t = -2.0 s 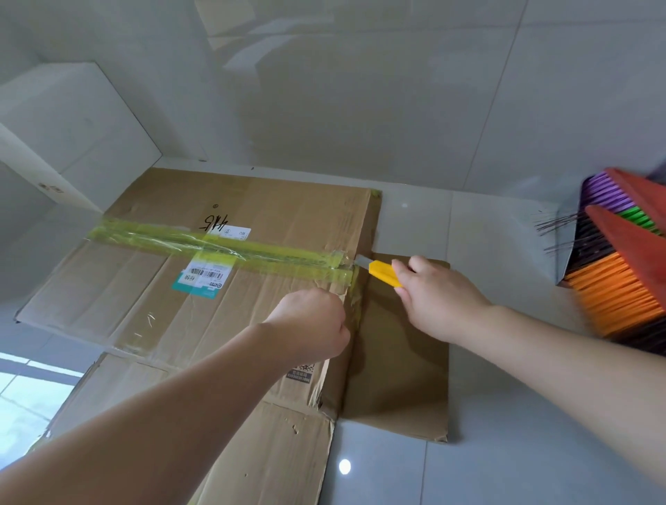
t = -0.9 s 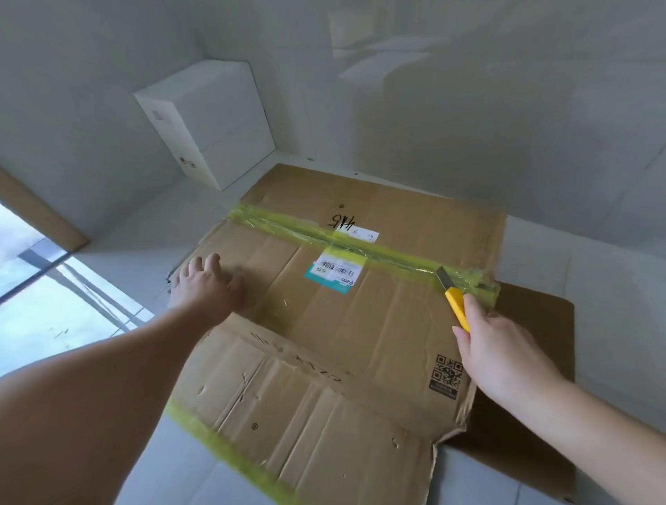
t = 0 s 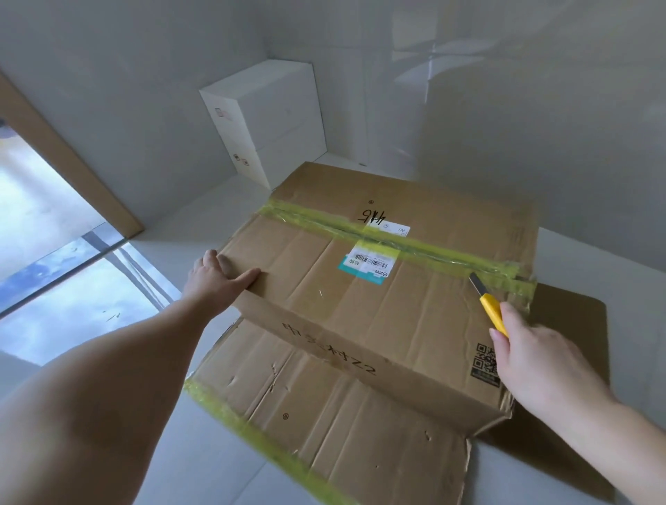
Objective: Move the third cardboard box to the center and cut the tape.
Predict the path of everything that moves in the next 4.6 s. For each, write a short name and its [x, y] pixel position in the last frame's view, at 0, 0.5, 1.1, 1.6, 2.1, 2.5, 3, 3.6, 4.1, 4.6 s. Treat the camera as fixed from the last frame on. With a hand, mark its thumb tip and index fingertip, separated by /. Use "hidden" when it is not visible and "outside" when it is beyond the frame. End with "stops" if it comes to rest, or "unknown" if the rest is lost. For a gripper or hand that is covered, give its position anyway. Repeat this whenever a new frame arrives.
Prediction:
brown cardboard box with yellow tape: [369, 286] [311, 318] [388, 316] [370, 313] [365, 309] [282, 297] [360, 310] [370, 314] stops
yellow utility knife: [497, 318] [450, 288] [465, 343] [431, 369] [404, 354] [363, 280] [500, 408] [507, 435] [490, 446] [474, 479]
left hand: [258, 268]/[218, 253] [186, 361]/[125, 345] [279, 313]/[249, 300] [279, 265]/[263, 239] [255, 273]/[231, 251] [214, 338]/[186, 306] [367, 407]/[322, 337] [389, 409]/[367, 392] [390, 406]/[363, 396] [365, 411]/[349, 413]
right hand: [490, 320]/[499, 289] [451, 303]/[467, 281] [454, 348]/[476, 347] [412, 348]/[439, 349] [386, 345]/[409, 343] [358, 288]/[375, 285] [507, 377]/[489, 386] [528, 401]/[522, 389] [503, 410]/[497, 396] [473, 424]/[467, 433]

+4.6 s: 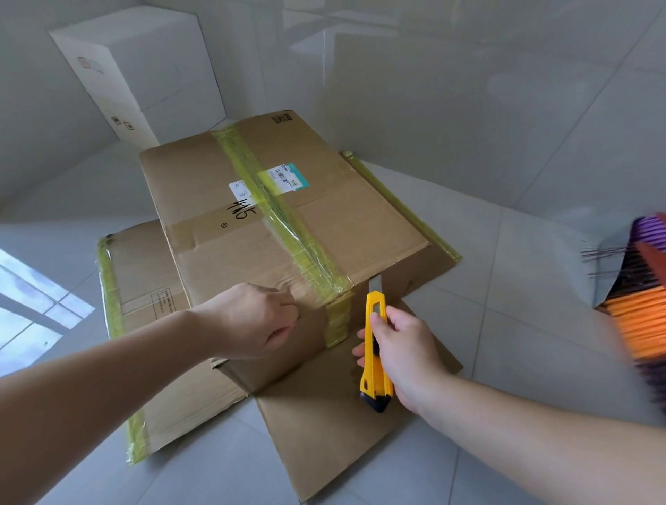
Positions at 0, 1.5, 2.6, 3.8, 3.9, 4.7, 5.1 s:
brown cardboard box with yellow tape: [283, 245] [280, 246] [276, 245] [281, 247] [280, 245] [309, 271] [312, 295]
yellow utility knife: [376, 347] [376, 389] [330, 352] [378, 314] [379, 305] [390, 281] [355, 262]
left hand: [288, 321]/[275, 327] [281, 311]/[255, 318] [279, 337]/[253, 331] [271, 322]/[248, 330] [272, 324]/[249, 331] [356, 357]/[340, 360] [280, 264]/[268, 273]
right hand: [372, 311]/[367, 315] [365, 371]/[344, 344] [337, 369]/[319, 332] [380, 328]/[371, 293] [379, 318]/[371, 284] [395, 292]/[385, 265] [346, 270]/[344, 247]

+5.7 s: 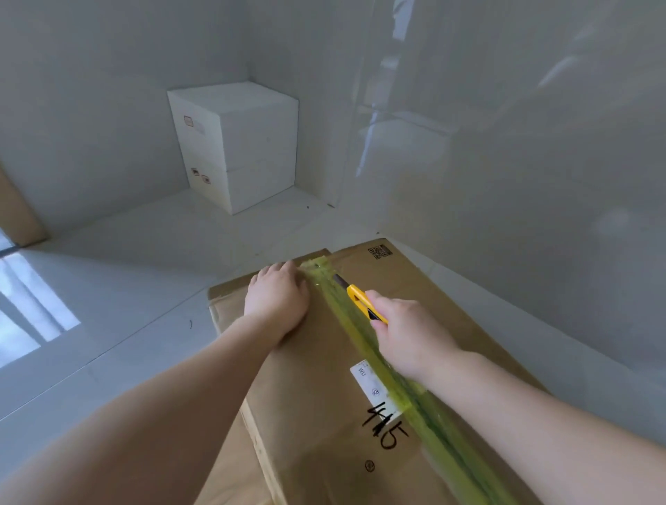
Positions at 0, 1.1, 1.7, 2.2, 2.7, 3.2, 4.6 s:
brown cardboard box with yellow tape: [380, 385] [369, 387] [368, 390] [374, 394] [374, 396] [375, 396] [383, 412]
yellow utility knife: [366, 305] [338, 293] [333, 286] [341, 289] [340, 292] [352, 309] [374, 351]
left hand: [301, 278]/[295, 273] [299, 261]/[300, 268] [298, 263]/[302, 268] [302, 265]/[306, 271] [302, 262]/[304, 268] [303, 264]/[306, 269] [303, 270]/[310, 263]
right hand: [373, 312]/[365, 289] [344, 299]/[338, 273] [349, 295]/[335, 271] [355, 298]/[347, 289] [357, 302]/[347, 291] [372, 324]/[362, 312] [389, 370]/[374, 331]

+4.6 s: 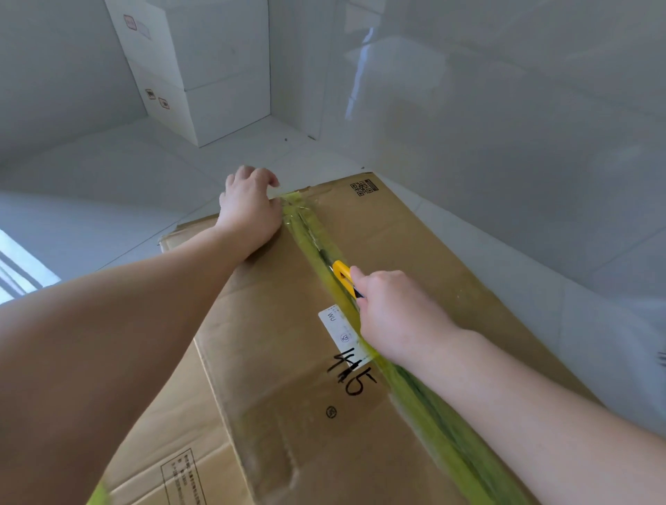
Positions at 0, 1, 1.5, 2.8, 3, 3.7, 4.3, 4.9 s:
brown cardboard box with yellow tape: [359, 344] [361, 361] [365, 366] [370, 374] [365, 370] [365, 374] [365, 369] [372, 376]
yellow utility knife: [348, 280] [367, 307] [393, 343] [426, 390] [446, 418] [498, 492] outside outside
left hand: [271, 195]/[279, 188] [298, 256]/[328, 259] [313, 267]/[337, 269] [351, 333]/[381, 335] [347, 327]/[380, 328] [402, 390]/[422, 393] [408, 412]/[432, 418] [468, 479]/[473, 473]
right hand: [363, 299]/[348, 260] [391, 325]/[371, 284] [416, 363]/[397, 340] [450, 404]/[423, 346] [470, 434]/[440, 369] outside/[495, 438] outside/[539, 503] outside

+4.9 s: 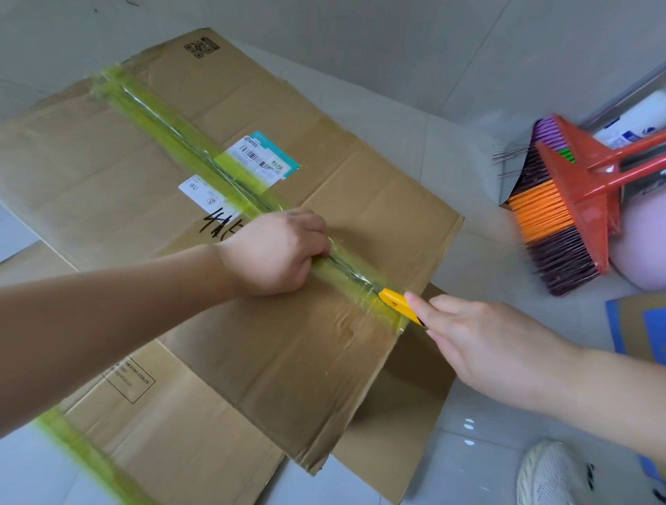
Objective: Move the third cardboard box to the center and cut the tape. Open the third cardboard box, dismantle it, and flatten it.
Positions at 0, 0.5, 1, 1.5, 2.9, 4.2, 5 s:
yellow utility knife: [406, 308] [432, 329] [460, 341] [471, 330] [438, 216] [439, 130] [438, 112]
left hand: [300, 251]/[319, 254] [322, 273]/[339, 280] [345, 288]/[356, 290] [391, 318]/[371, 294] [433, 205]/[415, 206] [441, 149]/[427, 114] [432, 132]/[429, 109]
right hand: [434, 332]/[400, 291] [480, 375]/[447, 327] [490, 367]/[448, 315] [515, 368]/[475, 328] [438, 231]/[484, 225] [444, 142]/[435, 139] [423, 120]/[422, 117]

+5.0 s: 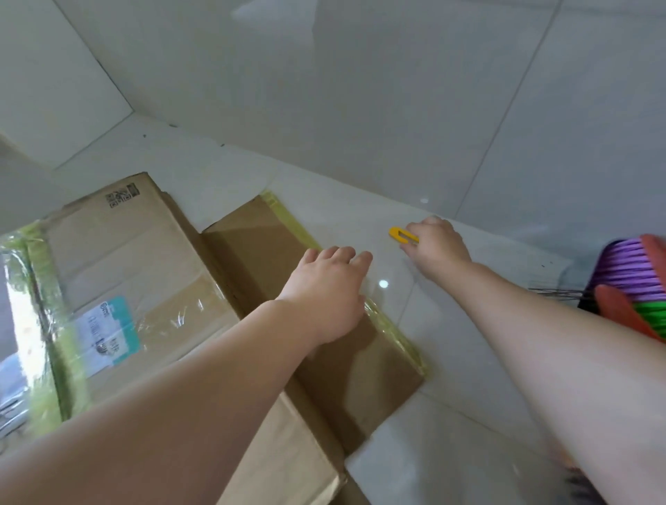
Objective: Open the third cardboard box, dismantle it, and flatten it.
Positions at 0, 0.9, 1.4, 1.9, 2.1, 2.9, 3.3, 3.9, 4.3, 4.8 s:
brown cardboard box with yellow tape: [114, 349] [147, 388] [147, 386] [164, 380] [175, 375] [188, 364] [138, 401] [142, 407] [87, 364] [28, 334]
yellow utility knife: [410, 238] [299, 323] [299, 323] hidden hidden hidden hidden hidden hidden hidden
left hand: [365, 285]/[370, 249] outside/[72, 397] outside/[73, 395] [32, 419]/[93, 379] [34, 417]/[96, 379] [29, 397]/[76, 385] outside outside outside outside
right hand: [402, 241]/[408, 234] [63, 447]/[82, 404] [71, 452]/[80, 368] [30, 347]/outside [101, 257]/[110, 205] [239, 310]/[235, 269] outside/[30, 413] outside/[93, 455] outside outside

